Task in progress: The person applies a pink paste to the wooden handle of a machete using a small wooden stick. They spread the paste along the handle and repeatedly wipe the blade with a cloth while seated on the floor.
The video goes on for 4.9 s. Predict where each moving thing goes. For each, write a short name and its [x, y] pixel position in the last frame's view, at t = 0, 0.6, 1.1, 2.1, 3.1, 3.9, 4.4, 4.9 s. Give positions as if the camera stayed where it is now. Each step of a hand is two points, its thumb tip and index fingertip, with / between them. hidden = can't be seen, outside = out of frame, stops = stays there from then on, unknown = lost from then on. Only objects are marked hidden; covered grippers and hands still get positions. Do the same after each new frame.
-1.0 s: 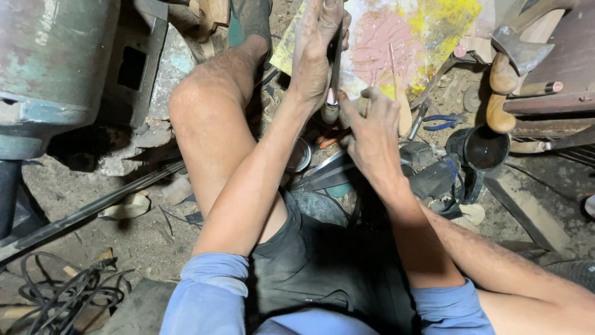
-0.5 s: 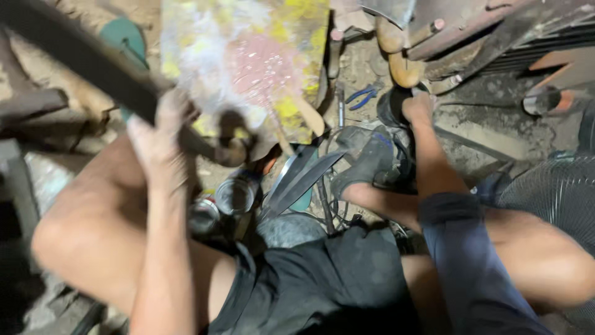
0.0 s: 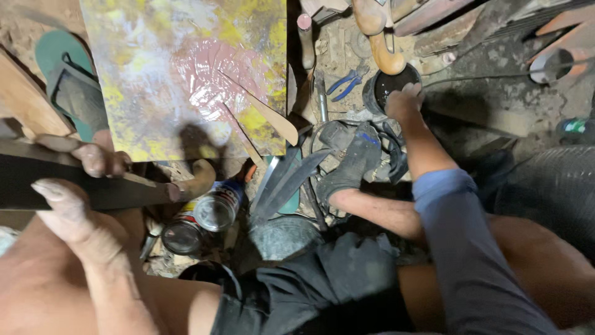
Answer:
machete with pale wooden handle: [98, 191] [66, 177] [60, 195] [14, 201] outside [5, 207] outside [70, 89]
left hand: [53, 185]/[70, 147] [80, 199]/[62, 138] [62, 221]/[65, 148] outside outside outside outside outside
right hand: [391, 89]/[391, 82] [210, 212]/[179, 191] [204, 225]/[183, 186] outside/[141, 256] [110, 314]/[66, 331] [81, 331]/outside outside/[56, 311] outside

